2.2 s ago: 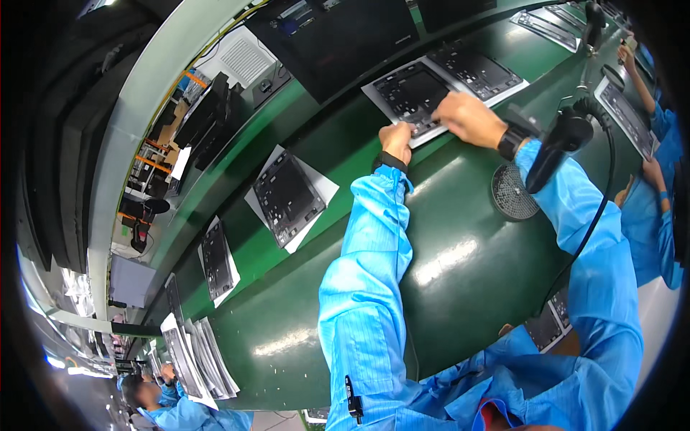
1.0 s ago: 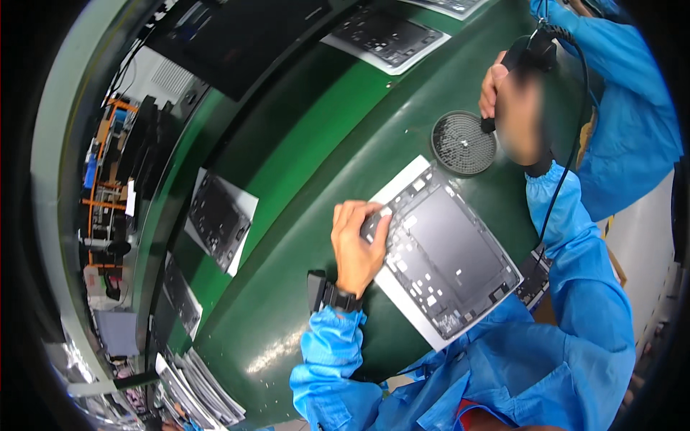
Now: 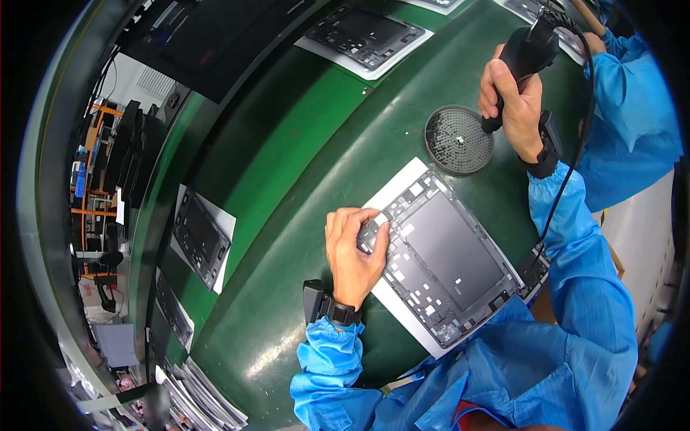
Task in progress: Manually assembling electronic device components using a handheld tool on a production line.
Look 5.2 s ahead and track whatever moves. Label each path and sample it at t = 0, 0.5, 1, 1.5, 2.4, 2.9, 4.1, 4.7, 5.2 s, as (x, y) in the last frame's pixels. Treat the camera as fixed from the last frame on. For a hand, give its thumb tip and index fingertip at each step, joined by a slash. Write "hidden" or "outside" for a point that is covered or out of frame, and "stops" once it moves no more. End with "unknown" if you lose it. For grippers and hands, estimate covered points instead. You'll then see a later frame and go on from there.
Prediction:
black corded electric screwdriver: (520, 67) (474, 94) (417, 131) (412, 135) (409, 136) (528, 66) (448, 106) (367, 168) (359, 176)
tablet chassis on white sheet: (439, 261) (438, 264) (435, 275) (436, 275) (436, 273) (440, 261) (436, 266) (430, 278) (429, 279)
right hand: (491, 61)/(490, 73) (411, 119)/(407, 107) (355, 168)/(364, 162) (350, 172)/(366, 187) (353, 170)/(364, 167) (500, 58)/(498, 63) (390, 122)/(387, 115) (331, 189)/(334, 180) (327, 198)/(333, 185)

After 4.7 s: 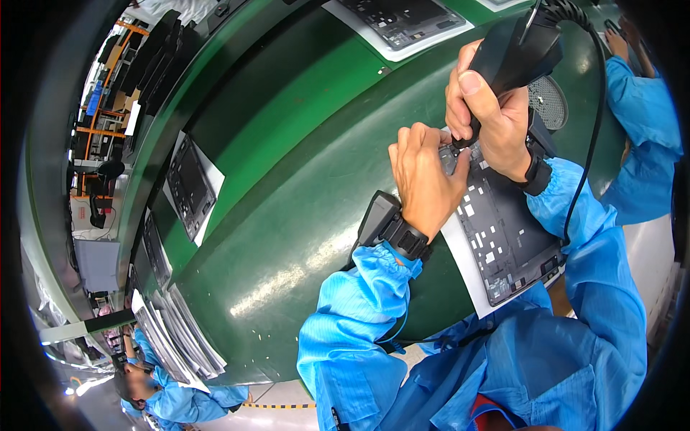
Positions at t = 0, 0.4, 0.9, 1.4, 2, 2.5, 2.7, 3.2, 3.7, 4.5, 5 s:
black corded electric screwdriver: (507, 65) (503, 66) (495, 66) (495, 67) (532, 40) hidden hidden hidden hidden hidden (613, 33)
tablet chassis on white sheet: (503, 220) (503, 221) (503, 221) (504, 219) (504, 216) (470, 213) (370, 191) (251, 118) (243, 118) stops
tablet chassis on white sheet: (399, 18) (399, 18) (399, 18) (399, 18) (399, 18) (399, 18) (399, 18) (349, 10) (405, 85) (580, 173) (573, 148)
right hand: (459, 74)/(453, 73) (452, 82)/(449, 78) (443, 82)/(450, 91) (441, 82)/(446, 95) (501, 51)/(482, 26) (502, 172)/(506, 143) (438, 110)/(436, 81) (382, 62)/(375, 58) (559, 196)/(580, 181) (600, 29)/(594, 20) (587, 30)/(583, 30)

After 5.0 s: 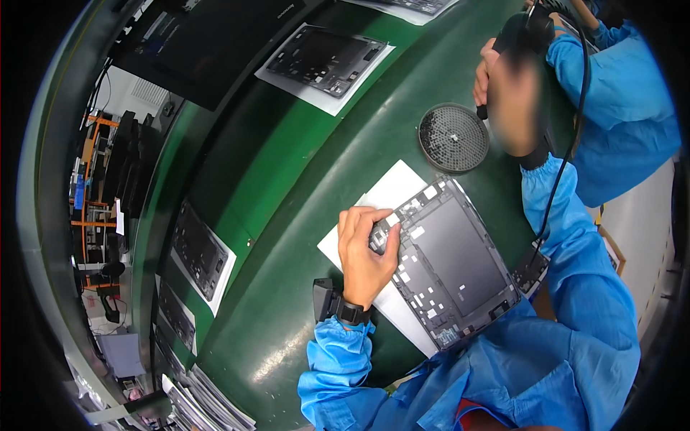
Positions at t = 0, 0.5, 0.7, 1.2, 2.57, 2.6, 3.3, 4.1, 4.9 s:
black corded electric screwdriver: (515, 52) (516, 51) (521, 52) (377, 189) (374, 200) (374, 198) (499, 96) (521, 70) (352, 211)
tablet chassis on white sheet: (447, 262) (447, 262) (443, 265) (440, 281) (437, 283) (437, 283) (441, 270) (446, 262) (440, 281)
left hand: (394, 226)/(388, 215) (395, 227)/(388, 215) (394, 225)/(387, 214) (400, 221)/(391, 211) (400, 221)/(391, 211) (400, 221)/(391, 211) (396, 228)/(398, 215) (394, 234)/(404, 218) (399, 223)/(379, 219)
right hand: (486, 53)/(483, 53) (485, 56)/(483, 56) (492, 52)/(483, 50) (375, 170)/(376, 173) (374, 182)/(378, 180) (375, 182)/(377, 176) (464, 95)/(451, 81) (497, 69)/(489, 66) (352, 195)/(352, 187)

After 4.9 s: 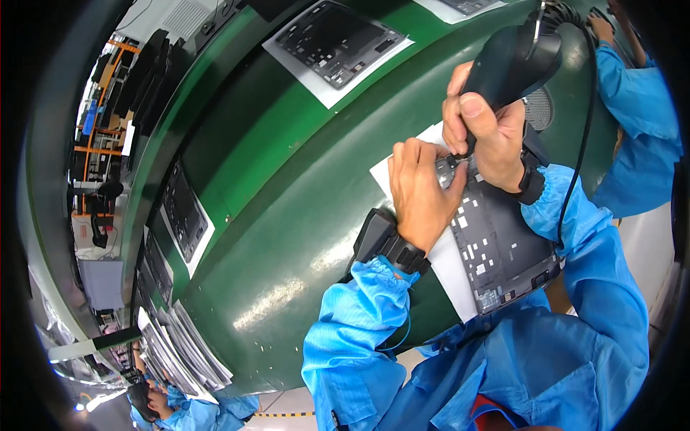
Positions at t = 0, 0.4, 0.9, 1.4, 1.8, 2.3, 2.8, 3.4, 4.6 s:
black corded electric screwdriver: (505, 75) (498, 79) (490, 82) (486, 86) (491, 90) (598, 29) (598, 29) (598, 29) (605, 37)
tablet chassis on white sheet: (500, 230) (501, 231) (502, 232) (502, 231) (503, 231) (496, 218) (328, 203) (222, 138) (222, 138)
tablet chassis on white sheet: (336, 43) (336, 43) (336, 43) (336, 43) (336, 43) (336, 43) (336, 43) (316, 60) (543, 168)
left hand: (458, 167)/(443, 155) (460, 166)/(443, 154) (460, 166)/(444, 153) (461, 167)/(445, 154) (460, 165)/(444, 151) (419, 212)/(404, 202) (272, 202)/(229, 191) (259, 88)/(280, 118) (477, 136)/(466, 107)

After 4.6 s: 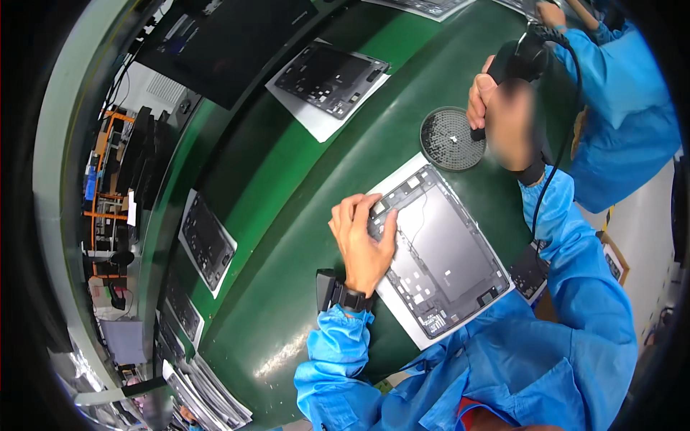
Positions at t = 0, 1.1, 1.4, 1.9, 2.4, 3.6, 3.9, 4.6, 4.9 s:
black corded electric screwdriver: (510, 73) (504, 70) (503, 69) (427, 101) (384, 132) (388, 133) (385, 135) (503, 76) (499, 74)
tablet chassis on white sheet: (440, 250) (436, 233) (436, 233) (428, 240) (423, 248) (421, 250) (419, 248) (429, 231) (430, 229)
left hand: (394, 217)/(378, 195) (397, 211)/(385, 195) (397, 210)/(385, 194) (396, 204)/(385, 192) (394, 206)/(385, 195) (396, 204)/(388, 194) (395, 203)/(387, 193) (386, 210)/(380, 199) (386, 210)/(380, 199)

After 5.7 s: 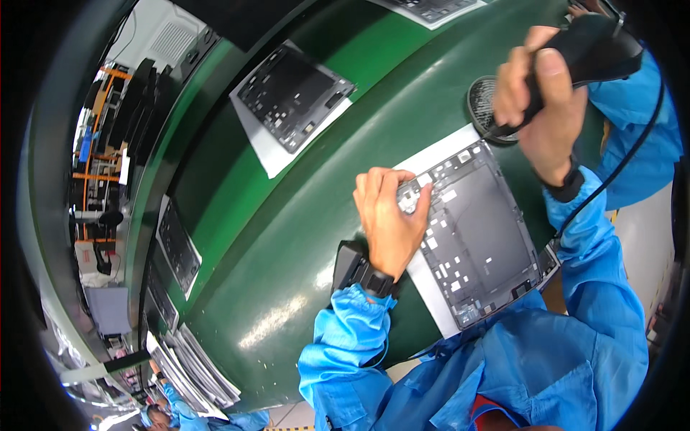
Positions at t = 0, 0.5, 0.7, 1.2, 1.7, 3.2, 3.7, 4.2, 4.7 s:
black corded electric screwdriver: (566, 65) (448, 97) (448, 99) (448, 105) (447, 103) (548, 1) (548, 1) (480, 38) (509, 26)
tablet chassis on white sheet: (472, 233) (466, 250) (466, 251) (465, 252) (464, 251) (474, 247) (478, 251) (466, 251) (466, 251)
tablet chassis on white sheet: (292, 97) (292, 97) (292, 97) (292, 97) (292, 97) (292, 97) (292, 97) (243, 132) (248, 142)
left hand: (424, 187)/(410, 180) (429, 187)/(410, 175) (429, 186)/(412, 176) (427, 185)/(411, 176) (429, 184)/(411, 175) (425, 201)/(417, 183) (422, 198)/(413, 183) (242, 173)/(223, 184) (220, 179)/(211, 183)
right hand: (535, 50)/(514, 60) (387, 127)/(396, 140) (389, 128)/(395, 141) (387, 136)/(398, 134) (384, 134)/(393, 142) (554, 161)/(552, 140) (539, 288)/(542, 251) (433, 98)/(411, 46) (469, 46)/(456, 20)

